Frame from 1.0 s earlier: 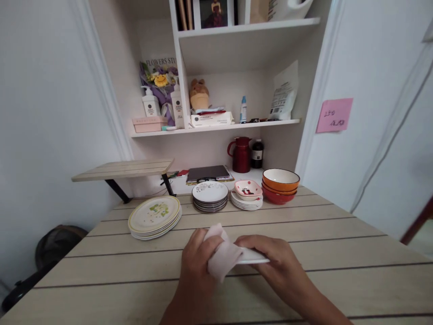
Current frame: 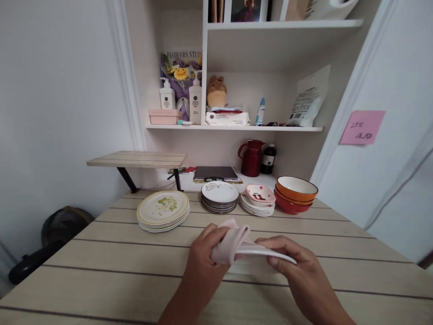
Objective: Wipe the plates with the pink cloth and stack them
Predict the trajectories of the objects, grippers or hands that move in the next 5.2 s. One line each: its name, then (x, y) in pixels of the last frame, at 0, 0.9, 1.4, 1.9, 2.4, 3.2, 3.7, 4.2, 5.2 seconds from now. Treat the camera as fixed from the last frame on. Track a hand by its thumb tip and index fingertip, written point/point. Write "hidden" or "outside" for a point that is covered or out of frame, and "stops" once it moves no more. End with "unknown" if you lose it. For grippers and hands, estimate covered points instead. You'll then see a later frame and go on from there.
plain white plate: (258, 251) (243, 261) (239, 260) (246, 264) (247, 229) (240, 251) (242, 252) (235, 246) (234, 242)
pink cloth: (230, 243) (213, 227) (205, 227) (188, 222) (201, 229) (195, 230) (202, 226) (228, 244) (226, 231)
left hand: (238, 254)/(238, 233) (226, 233)/(218, 224) (216, 230)/(210, 224) (189, 218)/(192, 216) (201, 239)/(201, 221) (202, 227)/(190, 214) (206, 232)/(204, 217) (228, 259)/(219, 224) (229, 238)/(231, 227)
right hand: (264, 256)/(259, 250) (263, 237)/(252, 227) (251, 247)/(236, 241) (259, 243)/(244, 241) (262, 220)/(246, 216) (252, 232)/(236, 227) (253, 234)/(240, 230) (245, 221)/(232, 228) (250, 225)/(234, 228)

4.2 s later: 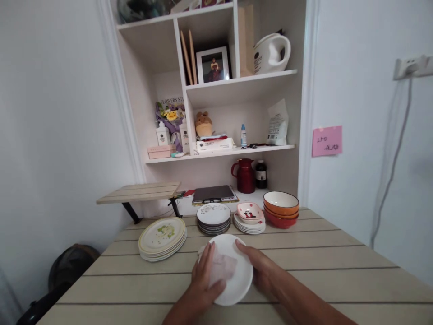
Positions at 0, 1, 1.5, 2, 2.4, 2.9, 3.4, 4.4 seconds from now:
plain white plate: (227, 268) (228, 264) (227, 265) (226, 260) (223, 260) (225, 265) (220, 269) (222, 267)
pink cloth: (221, 267) (219, 253) (223, 262) (223, 255) (237, 273) (222, 255) (234, 269) (229, 263)
left hand: (221, 281)/(213, 247) (222, 260)/(224, 249) (220, 271)/(234, 253) (221, 258)/(228, 246) (235, 284)/(249, 271) (221, 259)/(223, 241) (229, 273)/(244, 261) (223, 264)/(222, 239)
right hand: (234, 242)/(225, 250) (240, 246)/(227, 250) (240, 245)/(227, 247) (243, 243)/(228, 244) (243, 243)/(227, 250) (243, 244)/(227, 247) stops

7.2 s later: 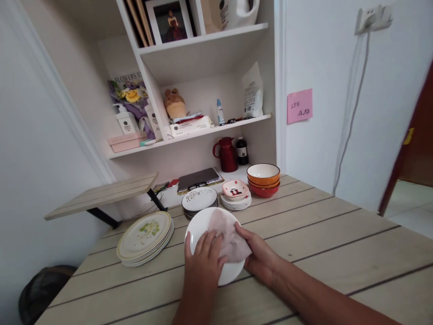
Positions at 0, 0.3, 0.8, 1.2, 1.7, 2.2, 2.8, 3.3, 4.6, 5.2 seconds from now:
plain white plate: (216, 246) (220, 238) (215, 260) (217, 247) (216, 254) (221, 238) (215, 273) (223, 248) (226, 309) (230, 322)
pink cloth: (227, 238) (220, 241) (217, 237) (214, 238) (213, 234) (216, 243) (217, 239) (215, 255) (227, 299) (233, 309)
left hand: (221, 254)/(223, 238) (217, 255)/(215, 248) (215, 250)/(216, 237) (212, 249)/(213, 246) (208, 248)/(207, 235) (209, 253)/(211, 243) (207, 252)/(211, 234) (205, 268)/(213, 254) (207, 310)/(209, 277) outside/(227, 291)
right hand: (233, 225)/(220, 231) (238, 221)/(222, 226) (230, 228)/(217, 237) (234, 223)/(217, 229) (229, 229)/(218, 232) (234, 225)/(224, 226) (225, 236)/(215, 243) (234, 225)/(223, 232) (248, 277)/(224, 284) (259, 294)/(234, 292)

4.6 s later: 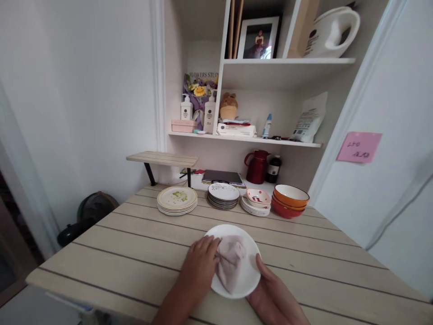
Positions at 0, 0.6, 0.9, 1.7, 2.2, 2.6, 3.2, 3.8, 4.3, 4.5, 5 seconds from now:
plain white plate: (232, 261) (235, 267) (237, 268) (237, 268) (238, 268) (236, 266) (237, 267) (237, 268) (237, 266) (239, 265) (234, 267)
pink cloth: (230, 260) (235, 266) (233, 269) (230, 271) (234, 249) (248, 270) (228, 265) (229, 251) (243, 269) (238, 259) (236, 281)
left hand: (214, 259)/(220, 242) (231, 289)/(234, 254) (227, 282)/(232, 273) (223, 286)/(231, 280) (233, 256)/(234, 247) (243, 281)/(249, 266) (226, 274)/(227, 265) (228, 259)/(228, 249) (240, 282)/(239, 259) (239, 268)/(236, 250) (231, 295)/(233, 266)
right hand: (255, 250)/(235, 247) (262, 261)/(242, 253) (264, 262)/(244, 253) (263, 263)/(242, 256) (263, 264)/(244, 256) (265, 264)/(245, 258) (265, 264)/(241, 255) (265, 265)/(244, 258) (262, 268)/(244, 258) (264, 266)/(244, 253) (259, 268)/(240, 260)

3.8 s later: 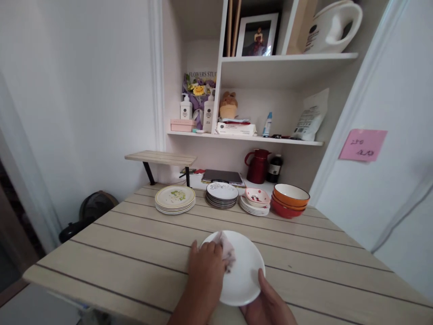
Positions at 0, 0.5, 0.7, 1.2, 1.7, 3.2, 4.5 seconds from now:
pink cloth: (226, 251) (239, 269) (235, 259) (232, 282) (225, 245) (212, 268) (218, 262)
left hand: (224, 259)/(225, 249) (236, 283)/(236, 260) (235, 268)/(233, 250) (226, 295)/(229, 267) (225, 251)/(227, 239) (208, 278)/(209, 265) (212, 267)/(218, 256)

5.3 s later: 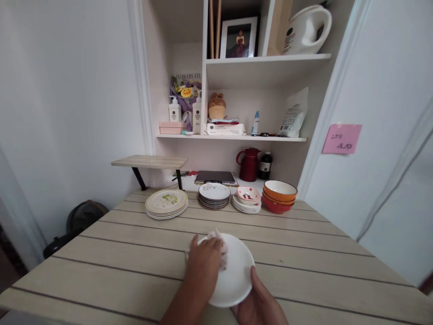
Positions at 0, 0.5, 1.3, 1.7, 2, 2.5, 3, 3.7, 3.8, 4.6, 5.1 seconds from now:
plain white plate: (225, 270) (221, 268) (220, 269) (225, 264) (220, 270) (224, 265) (221, 266) (221, 269) (221, 270) (218, 274) (205, 261)
pink cloth: (219, 247) (233, 271) (226, 272) (233, 267) (230, 271) (220, 248) (239, 283) (222, 247) (221, 249) (213, 254) (209, 249)
left hand: (219, 252)/(227, 245) (231, 282)/(240, 260) (219, 285)/(226, 255) (229, 268)/(234, 247) (223, 278)/(224, 250) (219, 252)/(224, 236) (237, 294)/(248, 265) (215, 252)/(222, 240) (214, 253)/(220, 242) (209, 260)/(211, 238) (203, 255)/(206, 235)
right hand: (251, 264)/(230, 255) (250, 266)/(230, 256) (252, 264)/(227, 256) (252, 265)/(234, 257) (252, 264)/(229, 259) (252, 263)/(232, 253) (248, 262)/(228, 258) (250, 262)/(229, 254) (249, 262)/(229, 255) (233, 273)/(222, 255) (221, 239)/(210, 245)

